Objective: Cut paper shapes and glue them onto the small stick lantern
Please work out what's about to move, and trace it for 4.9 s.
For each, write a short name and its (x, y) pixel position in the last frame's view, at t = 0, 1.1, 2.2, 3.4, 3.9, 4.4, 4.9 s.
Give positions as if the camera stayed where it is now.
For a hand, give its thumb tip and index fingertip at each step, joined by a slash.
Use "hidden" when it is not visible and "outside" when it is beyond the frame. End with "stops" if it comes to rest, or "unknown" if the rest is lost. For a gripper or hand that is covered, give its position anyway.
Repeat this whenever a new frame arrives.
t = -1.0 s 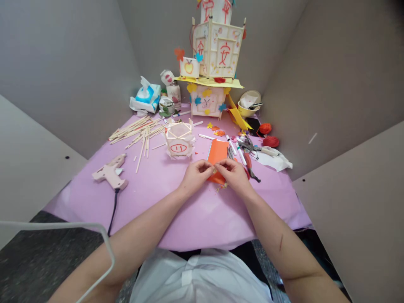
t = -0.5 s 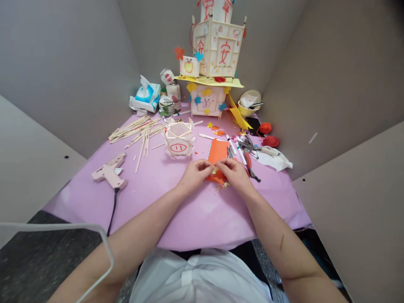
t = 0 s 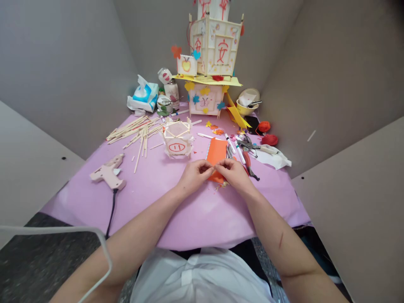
pale yellow paper flower cutout: (215, 167) (209, 166) (206, 165) (205, 168) (209, 167) (210, 167) (210, 164)
left hand: (214, 169)/(214, 172) (209, 163)/(208, 165) (206, 162)/(205, 159) (203, 167)/(207, 165) (210, 170)/(212, 172) (209, 168)/(210, 171) (211, 163)/(211, 166)

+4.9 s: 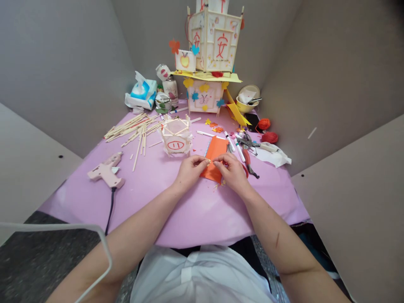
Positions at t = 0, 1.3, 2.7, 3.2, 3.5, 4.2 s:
pale yellow paper flower cutout: (209, 162) (211, 166) (210, 169) (210, 168) (210, 168) (168, 179)
tiny paper piece: (213, 162) (215, 165) (213, 168) (213, 168) (214, 167) (189, 171)
left hand: (210, 161)/(210, 164) (212, 167)/(209, 159) (213, 170)/(210, 159) (212, 168)/(209, 158) (212, 168)/(208, 158) (170, 183)/(166, 175)
right hand: (216, 162)/(215, 163) (218, 163)/(218, 167) (218, 168)/(217, 170) (218, 167)/(217, 169) (217, 166)/(217, 169) (192, 170)/(193, 173)

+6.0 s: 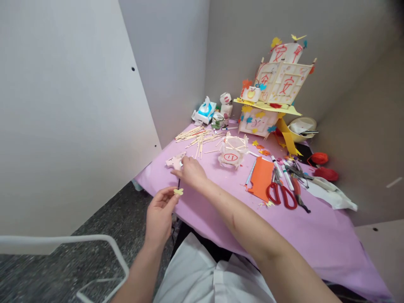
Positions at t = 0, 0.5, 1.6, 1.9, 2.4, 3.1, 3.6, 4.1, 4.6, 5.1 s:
pink hot glue gun: (175, 162) (197, 159) (230, 191) (231, 190) (231, 190) (231, 190) (231, 190) (231, 190) (231, 191) (232, 186)
pale yellow paper flower cutout: (179, 192) (169, 186) (203, 183) (203, 183) (203, 183) (203, 183) (204, 183) (203, 184) (203, 184) (198, 181)
left hand: (180, 194)/(176, 189) (170, 188)/(166, 183) (197, 189)/(204, 186) (198, 190)/(204, 186) (198, 190)/(204, 187) (198, 190)/(204, 187) (198, 190)/(205, 186) (198, 190)/(205, 187) (198, 190)/(205, 187) (193, 187)/(197, 185)
right hand: (174, 172)/(182, 163) (194, 171)/(192, 168) (224, 199)/(229, 210) (224, 198)/(229, 209) (224, 198)/(228, 209) (223, 199)/(228, 210) (223, 199)/(228, 210) (223, 199)/(229, 211) (223, 200)/(228, 211) (223, 195)/(224, 201)

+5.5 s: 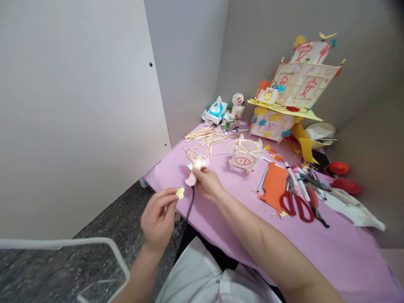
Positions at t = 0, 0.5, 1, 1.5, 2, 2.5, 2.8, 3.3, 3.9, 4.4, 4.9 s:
pink hot glue gun: (198, 162) (194, 160) (190, 159) stops
pale yellow paper flower cutout: (181, 193) (180, 194) (195, 193) (232, 183) (232, 184) (237, 189) (237, 189) (243, 195) stops
left hand: (176, 199)/(179, 198) (176, 202)/(178, 200) (191, 200)/(193, 198) (231, 185)/(229, 184) (231, 187)/(229, 186) (233, 191)/(235, 190) (236, 191)/(234, 189) (235, 198)/(243, 197) stops

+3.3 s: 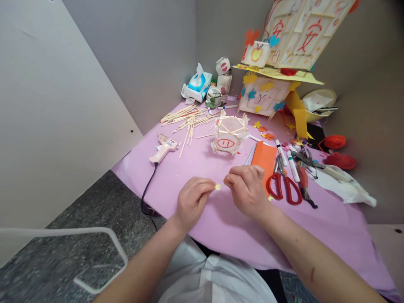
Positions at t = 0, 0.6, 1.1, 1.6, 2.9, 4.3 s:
pale yellow paper flower cutout: (218, 187) (217, 188) (216, 187) (216, 187) (213, 177) (225, 180)
tiny paper piece: (224, 183) (220, 186) (219, 186) (219, 186) (213, 177) (225, 180)
left hand: (209, 191)/(217, 190) (209, 193)/(216, 192) (209, 193)/(216, 192) (209, 193)/(216, 191) (212, 179)/(208, 178) (226, 182)/(221, 180)
right hand: (230, 180)/(227, 182) (227, 184)/(223, 186) (226, 184)/(222, 185) (226, 185)/(221, 186) (228, 179)/(224, 170) (229, 175)/(228, 179)

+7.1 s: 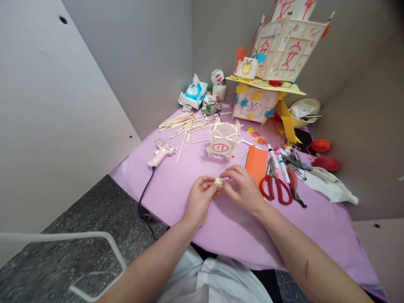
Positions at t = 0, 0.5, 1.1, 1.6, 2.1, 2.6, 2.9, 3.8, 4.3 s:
pale yellow paper flower cutout: (218, 183) (218, 183) (218, 183) (218, 183) (217, 177) (240, 163) (240, 167) stops
left hand: (221, 184)/(214, 180) (221, 184)/(215, 181) (220, 184)/(214, 181) (220, 184)/(214, 181) (218, 180)/(213, 178) (242, 165)/(235, 163) (241, 169)/(236, 167) (239, 172)/(243, 174) (238, 173)/(242, 174)
right hand: (225, 182)/(219, 179) (225, 183)/(219, 180) (224, 182)/(219, 180) (226, 182)/(220, 180) (226, 177)/(222, 174) (249, 165)/(247, 161) (247, 167)/(246, 164) (246, 170)/(244, 175) (247, 170)/(246, 174)

